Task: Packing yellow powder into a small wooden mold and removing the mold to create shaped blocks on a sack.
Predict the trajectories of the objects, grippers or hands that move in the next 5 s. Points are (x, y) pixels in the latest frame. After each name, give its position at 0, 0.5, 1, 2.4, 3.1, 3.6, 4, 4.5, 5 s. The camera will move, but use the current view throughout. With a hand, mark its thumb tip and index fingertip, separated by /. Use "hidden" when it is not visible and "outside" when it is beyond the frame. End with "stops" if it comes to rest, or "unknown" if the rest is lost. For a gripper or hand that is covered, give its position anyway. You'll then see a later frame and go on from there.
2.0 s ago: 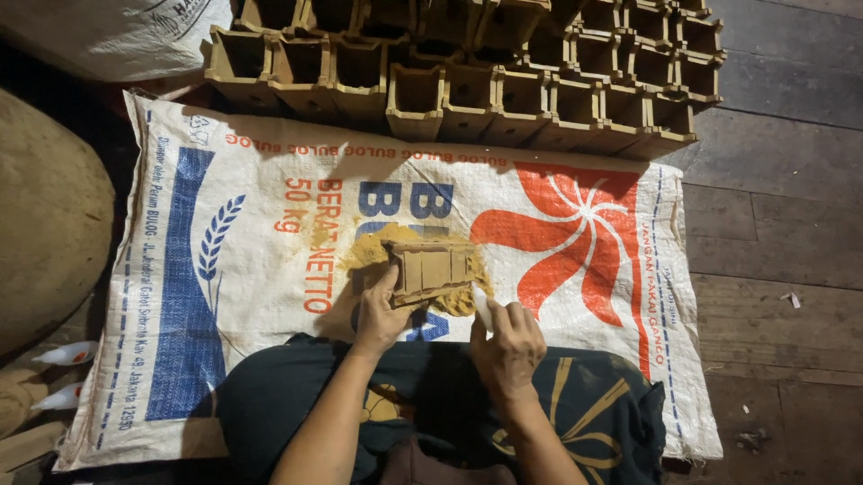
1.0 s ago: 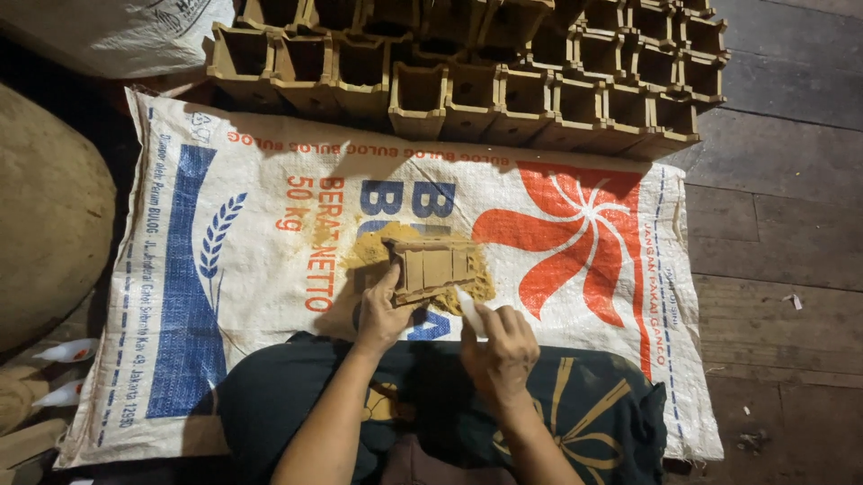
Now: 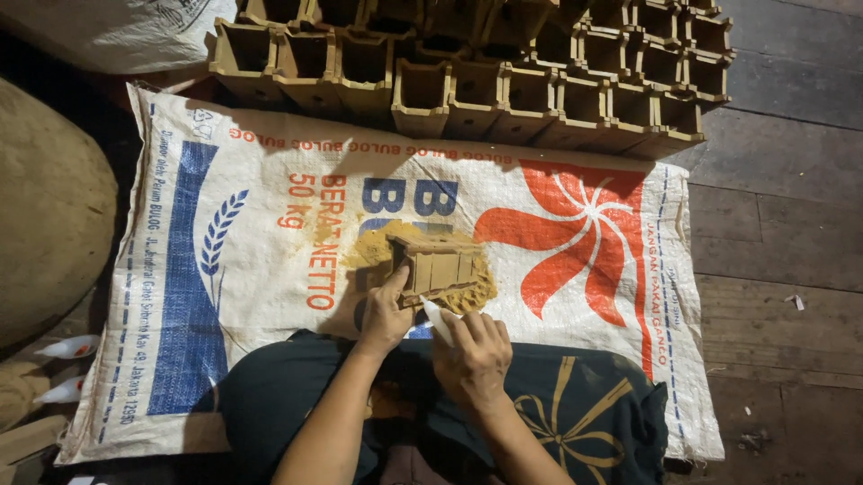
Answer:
small wooden box mold: (437, 267) (427, 263) (393, 255) (420, 284) (369, 258) (375, 262) (408, 273) (415, 282) (411, 291)
small white glue bottle: (438, 319) (522, 307) (541, 291) (554, 290) stops
left hand: (419, 298)/(408, 265) (418, 295)/(399, 254) (394, 289)/(377, 249) (391, 277)/(395, 274) (393, 287)/(390, 272) (400, 299)/(369, 238) (430, 300)/(400, 247) (433, 322)/(398, 252) (408, 337)/(409, 241)
right hand: (437, 327)/(443, 310) (509, 296)/(524, 285) (534, 294)/(549, 282) (458, 289)/(453, 289) (460, 294)/(465, 295) (458, 289)/(461, 287) (448, 282)/(450, 279) (442, 284)/(451, 276) (450, 288)/(454, 275)

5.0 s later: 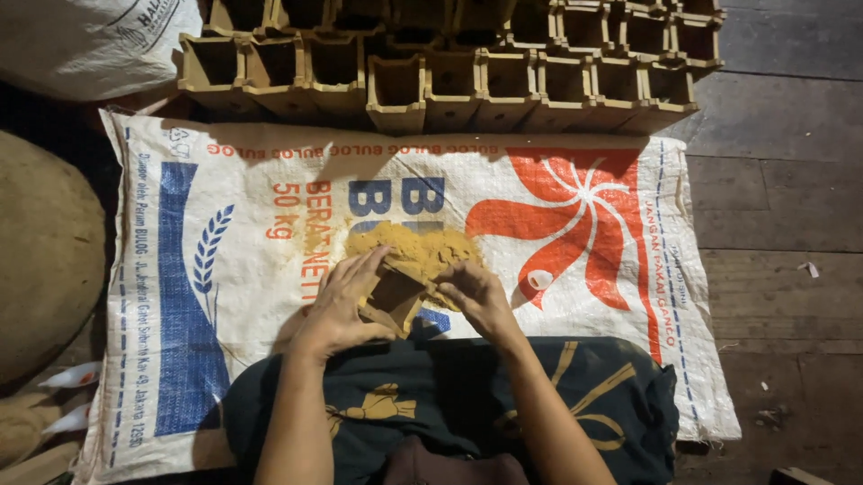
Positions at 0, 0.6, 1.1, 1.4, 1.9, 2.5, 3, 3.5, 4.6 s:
small wooden box mold: (395, 296) (395, 293) (419, 308) (419, 309) (421, 307) (399, 276) stops
left hand: (397, 342)/(387, 248) (382, 326)/(381, 251) (410, 330)/(405, 267) (408, 331)/(408, 267) (418, 336)/(407, 268) (420, 303)/(371, 245) (417, 308)/(375, 246) (417, 302)/(377, 246) (417, 304)/(368, 244)
right hand: (432, 290)/(435, 277) (463, 285)/(467, 284) (424, 289)/(428, 284) (414, 290)/(419, 283) (432, 264)/(436, 259) (465, 279)/(468, 282) (390, 312)/(395, 311) (398, 311)/(399, 298) (427, 302)/(432, 295)

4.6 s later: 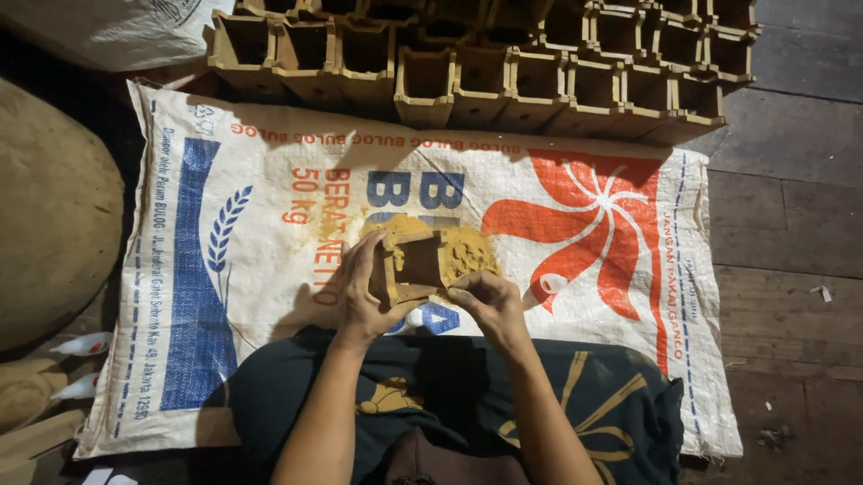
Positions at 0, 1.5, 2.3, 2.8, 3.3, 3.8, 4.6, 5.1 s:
small wooden box mold: (411, 267) (414, 269) (420, 274) (417, 272) (427, 287) stops
small white glue bottle: (552, 284) (552, 284) (552, 284) (552, 284) (552, 284) (552, 284) (549, 279) (556, 267)
left hand: (431, 295)/(386, 232) (426, 307)/(392, 235) (427, 309)/(398, 236) (427, 307)/(394, 236) (433, 319)/(413, 242) stops
right hand: (442, 295)/(448, 287) (480, 295)/(477, 288) (450, 296)/(452, 284) (473, 288)/(473, 280) (468, 272)/(470, 266) (469, 277)/(474, 270) (542, 275)/(586, 280) (543, 265)/(552, 251)

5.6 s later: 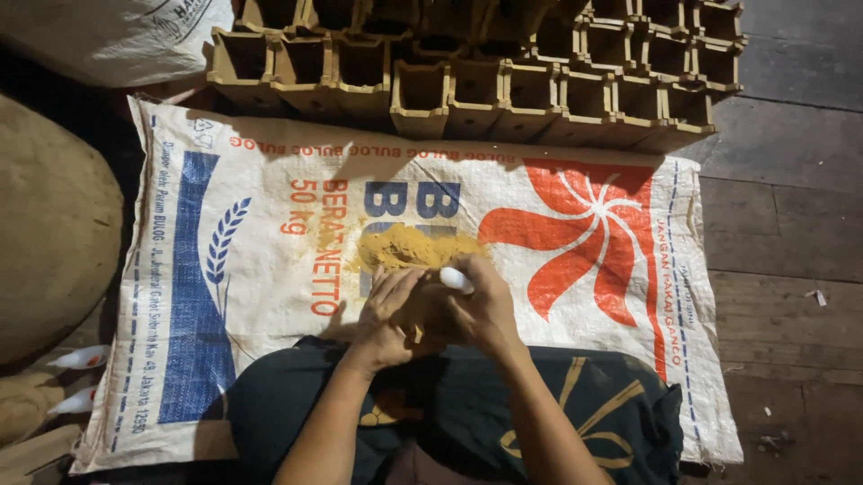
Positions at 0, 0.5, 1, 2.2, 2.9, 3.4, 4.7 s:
small white glue bottle: (456, 280) (514, 265) (507, 292) (495, 297) (493, 299) (505, 298) (453, 304)
left hand: (434, 332)/(429, 268) (441, 341)/(424, 266) (449, 334)/(419, 262) (448, 334)/(423, 263) (449, 337)/(424, 265) (446, 335)/(421, 265) (460, 343)/(428, 271)
right hand: (448, 293)/(450, 268) (494, 276)/(505, 245) (501, 298)/(510, 278) (497, 296)/(501, 285) (494, 298)/(499, 288) (502, 296)/(507, 288) (445, 307)/(457, 292)

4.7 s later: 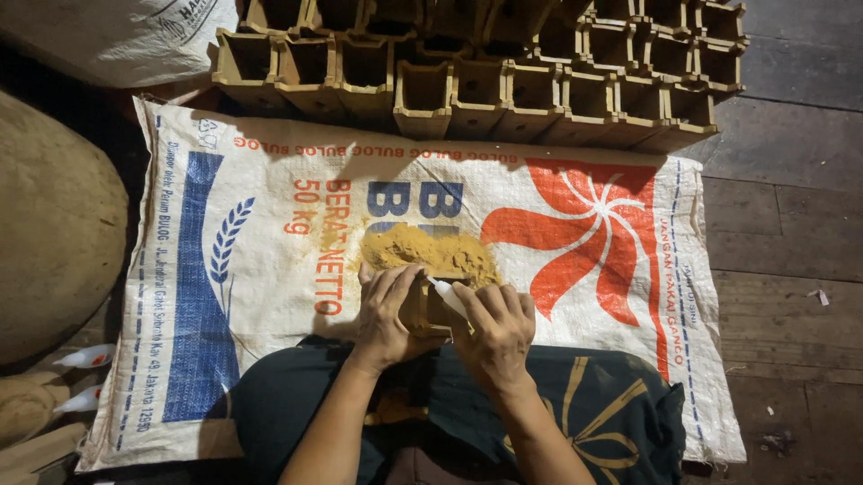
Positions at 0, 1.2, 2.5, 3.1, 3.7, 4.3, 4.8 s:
small wooden box mold: (431, 307) (417, 267) (417, 262) (407, 267) (288, 265) (180, 135) (190, 95)
small white glue bottle: (450, 298) (434, 314) (480, 298) (501, 282) (539, 288) (546, 288) (548, 285)
left hand: (456, 337)/(425, 264) (434, 305)/(401, 236) (436, 298)/(390, 237) (432, 300)/(382, 238) (357, 259)/(269, 235) (249, 148)/(135, 154) (248, 132)/(123, 115)
right hand: (442, 301)/(454, 286) (436, 317)/(440, 298) (478, 304)/(482, 292) (497, 290)/(508, 276) (540, 298)/(546, 276) (543, 303)/(552, 281) (546, 303)/(557, 279)

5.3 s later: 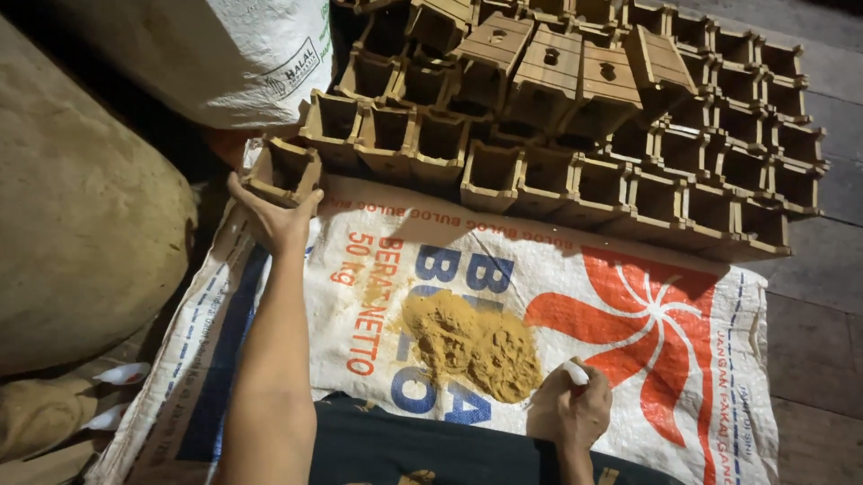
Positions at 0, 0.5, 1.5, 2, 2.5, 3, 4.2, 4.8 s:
small wooden box mold: (282, 174) (297, 163) (335, 166) stops
small white glue bottle: (574, 373) (571, 370) (598, 360) stops
small wooden box mold: (605, 92) (605, 92) (605, 92) (595, 69) (576, 220) (493, 338) (505, 377) (512, 374)
left hand: (315, 195)/(229, 174) (332, 190)/(240, 170) (428, 338)/(404, 307) (438, 339)/(425, 317) (480, 343)/(454, 319) (468, 364)/(456, 374) (485, 392)/(485, 391) (497, 404)/(488, 388)
right hand: (570, 390)/(583, 369) (566, 390)/(578, 367) (608, 240)/(620, 230) (628, 91)/(624, 86) (599, 223)/(609, 220) (535, 338)/(539, 315) (555, 368)/(554, 367) (544, 370)/(552, 362)

